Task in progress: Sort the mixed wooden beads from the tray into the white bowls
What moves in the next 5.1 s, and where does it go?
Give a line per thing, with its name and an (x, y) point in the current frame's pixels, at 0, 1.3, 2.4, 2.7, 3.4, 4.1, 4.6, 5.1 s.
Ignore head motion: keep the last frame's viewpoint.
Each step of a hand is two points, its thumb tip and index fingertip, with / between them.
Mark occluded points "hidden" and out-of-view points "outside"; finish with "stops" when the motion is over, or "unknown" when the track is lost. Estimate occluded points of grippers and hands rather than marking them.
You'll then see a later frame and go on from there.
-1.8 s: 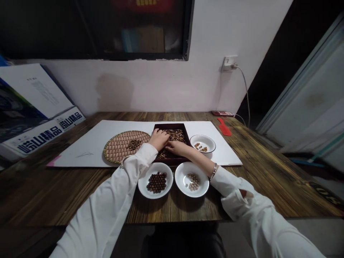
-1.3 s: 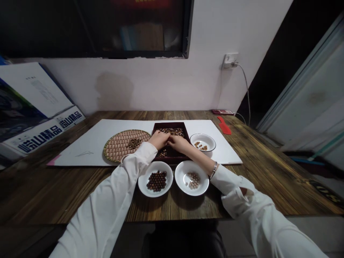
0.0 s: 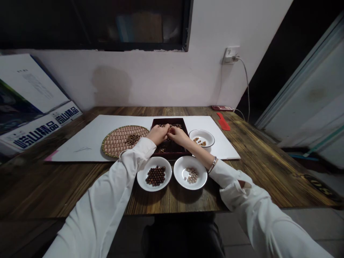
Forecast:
left hand: (165, 134)/(167, 131) (166, 139)/(165, 141) stops
right hand: (168, 134)/(168, 135) (167, 127)/(165, 134) (163, 136)/(170, 150) (163, 143)/(173, 153) (168, 147)/(176, 157) stops

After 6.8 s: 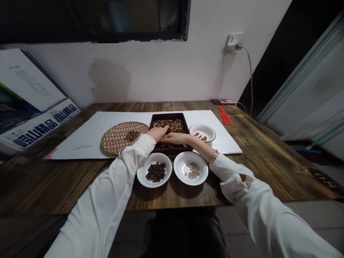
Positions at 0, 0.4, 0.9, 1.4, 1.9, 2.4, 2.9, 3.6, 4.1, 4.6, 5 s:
right hand: (159, 141)/(156, 143) (162, 142)/(165, 147) (162, 141)/(165, 147) (166, 148)/(165, 149) (166, 147)/(165, 148) (167, 146)/(165, 148) (165, 145)/(165, 144) (164, 138)/(168, 142) (160, 138)/(164, 140) (162, 137)/(161, 140) (163, 138)/(158, 140)

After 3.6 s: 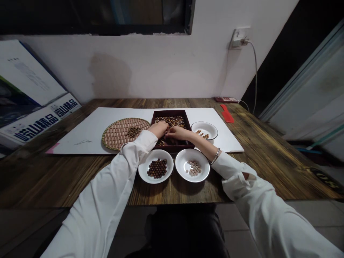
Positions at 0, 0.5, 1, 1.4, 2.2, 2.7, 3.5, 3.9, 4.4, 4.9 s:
left hand: (166, 131)/(166, 130) (167, 130)/(166, 130) (166, 130)/(167, 130) (166, 131)/(167, 131) (166, 130)/(166, 130) (166, 130)/(167, 131) (168, 127)/(168, 124) (170, 124)/(170, 121) stops
right hand: (165, 135)/(169, 139) (162, 134)/(166, 136) (164, 134)/(162, 136) (165, 134)/(159, 137) (166, 136)/(160, 137) (166, 131)/(160, 133) (170, 122)/(170, 122) (171, 122)/(172, 121) (170, 123)/(169, 122) (170, 124)/(168, 122)

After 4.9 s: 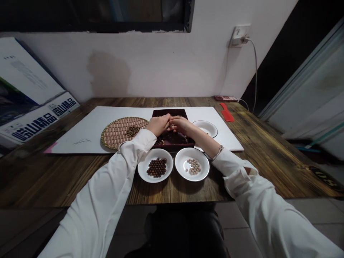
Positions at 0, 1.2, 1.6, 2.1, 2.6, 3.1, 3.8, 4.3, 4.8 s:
small handful of wooden beads: (174, 125) (170, 129) stops
left hand: (169, 122)/(168, 121) (162, 121)/(163, 121) (155, 117)/(156, 119) (152, 120)/(151, 122) stops
right hand: (169, 123)/(168, 121) (166, 124)/(163, 124) (165, 124)/(163, 126) (164, 125)/(163, 127) (165, 126)/(163, 127) stops

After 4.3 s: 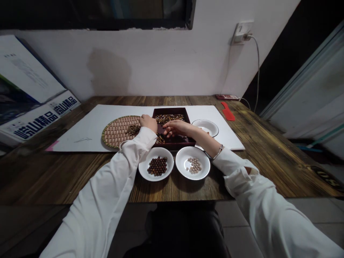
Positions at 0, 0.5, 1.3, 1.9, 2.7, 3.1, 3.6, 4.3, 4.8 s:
small handful of wooden beads: (169, 129) (169, 130) hidden hidden hidden hidden (174, 124) (177, 121) (178, 120)
left hand: (151, 120)/(149, 122) (151, 121)/(150, 122) (155, 122)/(149, 122) (157, 125)/(150, 120) (157, 125)/(150, 120) (157, 125)/(150, 120) (157, 125)/(150, 120) (166, 122)/(167, 109) (171, 119)/(174, 115)
right hand: (165, 126)/(163, 128) (165, 126)/(163, 128) (166, 126)/(164, 128) (167, 124)/(166, 125) (165, 127)/(164, 129) (165, 128)/(165, 129) (169, 119)/(168, 118) (175, 116)/(172, 113) (177, 115)/(175, 111)

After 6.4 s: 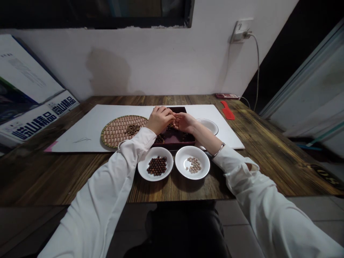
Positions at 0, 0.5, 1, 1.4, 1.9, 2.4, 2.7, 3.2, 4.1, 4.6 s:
small handful of wooden beads: (177, 121) (176, 122) (176, 122) (177, 122) (179, 119) (176, 124) (175, 130) (176, 133) (174, 138) (173, 146)
left hand: (175, 119)/(174, 121) (171, 117)/(170, 117) (170, 119)/(170, 117) (172, 118)/(169, 110) (165, 118)/(166, 114) (166, 126)/(165, 121) (167, 128)/(165, 124) stops
right hand: (174, 116)/(173, 114) (171, 117)/(170, 114) (169, 121)/(168, 116) (172, 114)/(173, 114) (175, 114)/(176, 109) (171, 124)/(169, 117) (173, 132)/(174, 127) (179, 138)/(177, 134) (177, 139)/(173, 141) (181, 134)/(170, 145)

